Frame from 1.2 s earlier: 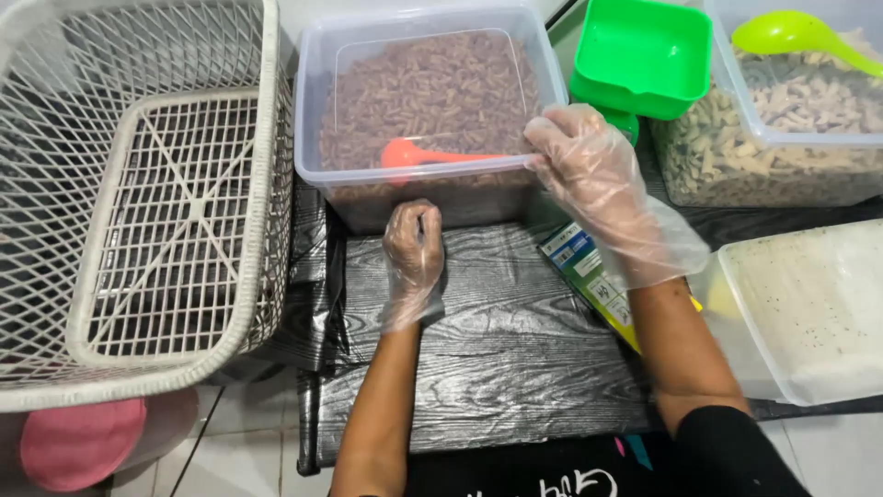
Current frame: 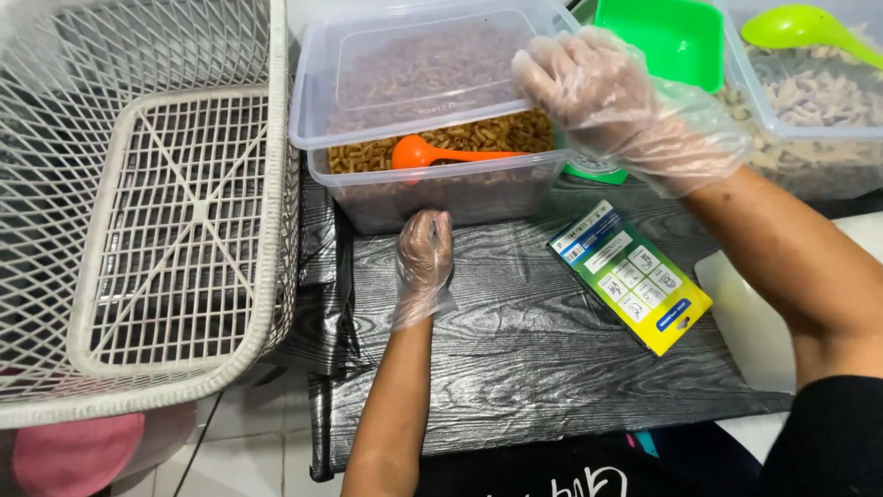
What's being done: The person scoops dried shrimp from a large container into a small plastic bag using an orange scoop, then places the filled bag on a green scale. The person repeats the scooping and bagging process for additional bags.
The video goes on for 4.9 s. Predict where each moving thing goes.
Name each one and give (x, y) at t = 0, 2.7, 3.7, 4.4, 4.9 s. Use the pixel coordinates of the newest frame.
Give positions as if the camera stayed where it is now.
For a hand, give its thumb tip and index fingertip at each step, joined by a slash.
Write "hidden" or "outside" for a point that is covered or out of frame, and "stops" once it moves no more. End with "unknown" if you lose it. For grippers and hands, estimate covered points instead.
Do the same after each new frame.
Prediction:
clear plastic container lid: (428, 72) outside outside stops
lime green scoop: (807, 30) (807, 30) (793, 7) (818, 4) (768, 172)
right hand: (544, 62)/(525, 62) (861, 49)/(856, 58) (763, 49)/(749, 80) (821, 18)/(815, 55) (712, 233)/(720, 209)

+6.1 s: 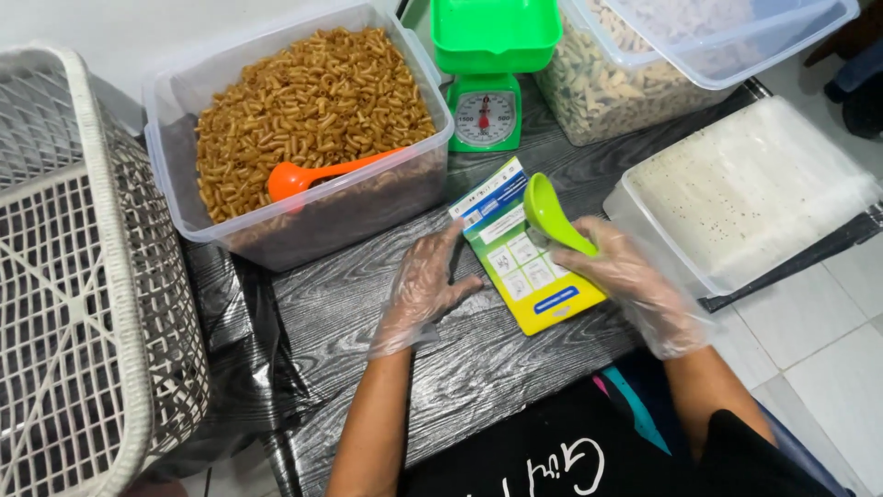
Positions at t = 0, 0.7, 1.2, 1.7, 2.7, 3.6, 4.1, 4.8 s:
lime green scoop: (555, 218) (744, 163) outside (817, 75) (827, 130) (798, 149) (827, 127) (812, 130)
green and yellow glove box: (527, 248) (680, 180) (823, 116) (722, 109) stops
left hand: (480, 283)/(458, 219) (467, 259)/(460, 232) stops

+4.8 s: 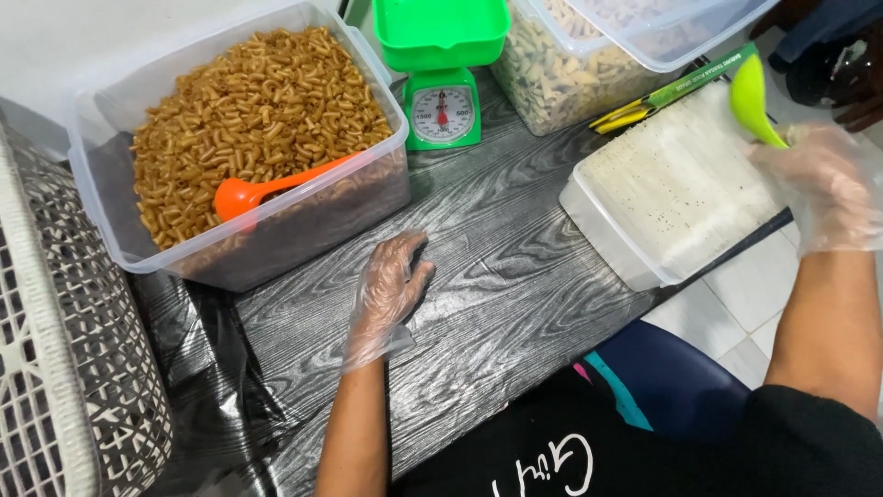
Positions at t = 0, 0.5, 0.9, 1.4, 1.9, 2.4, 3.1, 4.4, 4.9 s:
lime green scoop: (753, 105) (797, 91) hidden hidden hidden (412, 321) (454, 192) hidden hidden
stack of small clear plastic bags: (738, 159) (755, 131) hidden hidden hidden (395, 267) (394, 268) (398, 278) (398, 278)
left hand: (430, 262)/(423, 238) (428, 262)/(421, 238) (430, 261)/(422, 235) (433, 260)/(424, 234) (428, 259)/(419, 232) (283, 252)/(293, 237) (449, 290)/(391, 224) (297, 352)/(179, 213) (312, 344)/(172, 209)
right hand: (752, 152)/(771, 151) (798, 141)/(791, 138) unknown

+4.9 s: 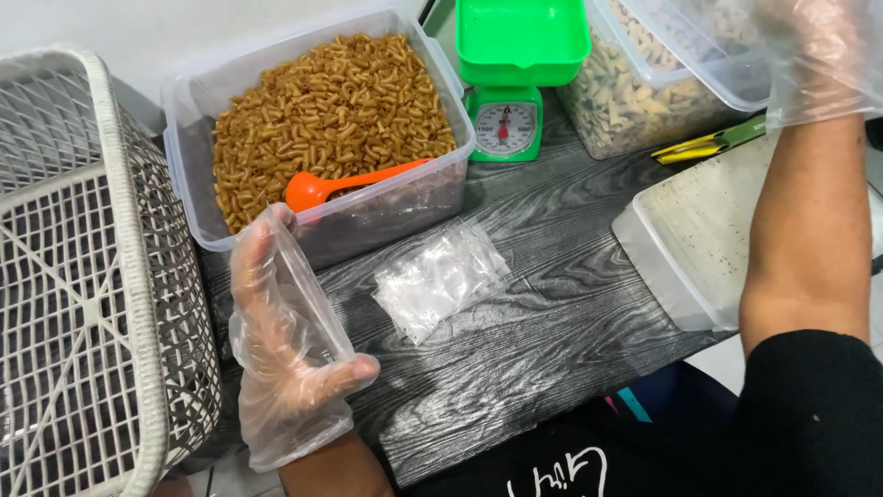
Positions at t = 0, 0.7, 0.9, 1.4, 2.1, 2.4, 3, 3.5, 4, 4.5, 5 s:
single small clear plastic bag: (304, 293) (313, 274) (317, 269) (313, 255) (321, 260) (311, 263) (306, 254) (321, 261) (338, 250) (314, 237) (307, 242)
left hand: (372, 368)/(262, 224) (368, 304)/(241, 208) (370, 294)/(244, 208) (382, 261)/(262, 192) (396, 282)/(275, 209) (397, 295)/(254, 221) (374, 271)/(246, 204) (390, 277)/(273, 200) (367, 276)/(298, 184) (329, 258)/(285, 206) (363, 289)/(267, 190)
right hand: (793, 19)/(806, 20) (436, 108)/(432, 81) (319, 229)/(309, 206) (326, 213)/(316, 196) (340, 224)/(334, 214) (348, 162)/(358, 170) (324, 202)/(325, 208) (322, 233)/(313, 219) (331, 239)/(325, 222) (331, 209)/(320, 213) (288, 213)/(332, 226)

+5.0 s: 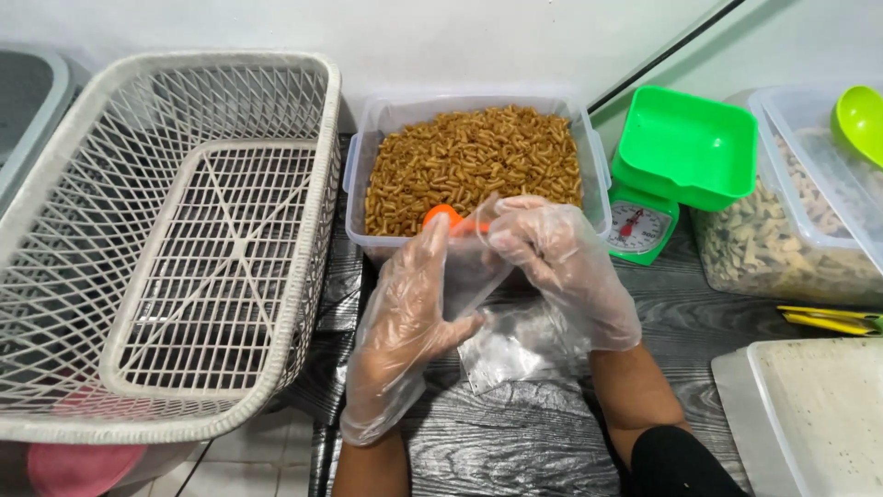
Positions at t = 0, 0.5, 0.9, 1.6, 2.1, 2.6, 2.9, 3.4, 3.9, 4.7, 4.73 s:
orange scoop: (455, 221) (455, 221) (455, 221) (475, 224) (467, 215) (540, 177) (506, 194) (512, 187) (488, 219) (549, 160) (546, 162)
single small clear plastic bag: (469, 265) (466, 271) (447, 264) (433, 263) (433, 261) (434, 259) (437, 260) (441, 257) (441, 256) stops
left hand: (484, 322)/(449, 211) (501, 330)/(451, 222) (471, 282)/(447, 229) (452, 267)/(423, 213) (451, 269)/(423, 214) (454, 272)/(420, 216) (462, 268)/(418, 210) (470, 266)/(422, 213) stops
right hand: (485, 239)/(504, 261) (499, 270)/(477, 275) (480, 248)/(482, 242) (511, 233)/(517, 216) (497, 232)/(491, 222) (559, 184)/(562, 189) (519, 200)/(519, 207) (537, 177)/(536, 196) (508, 254)/(516, 240) (553, 181)/(553, 199) (551, 181)/(552, 199)

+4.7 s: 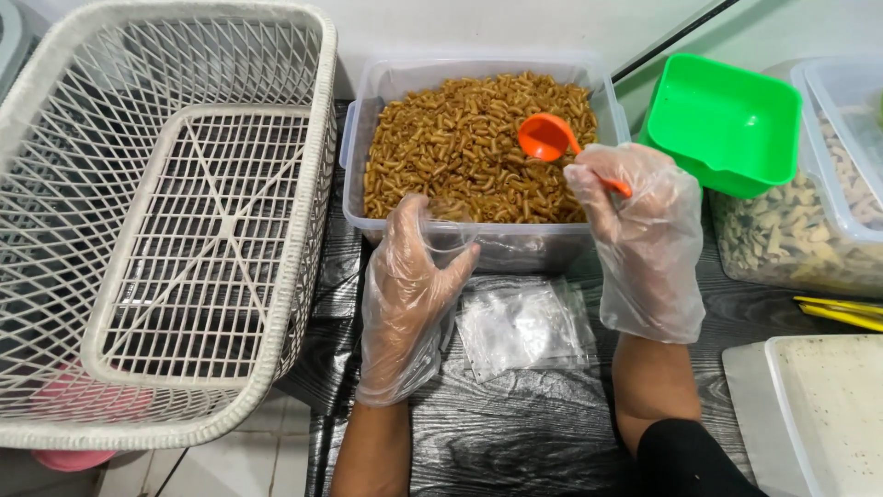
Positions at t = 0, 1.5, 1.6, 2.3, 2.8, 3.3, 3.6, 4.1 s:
orange scoop: (570, 142) (503, 204) (513, 193) (545, 179) (541, 181) (499, 206) (536, 161) (528, 148)
right hand: (573, 164)/(573, 185) (536, 252)/(541, 238) (546, 245)/(551, 230) (558, 181)/(556, 196) (564, 188)/(572, 188) (525, 261)/(532, 241) (555, 200)/(562, 195) (539, 168)/(536, 166)

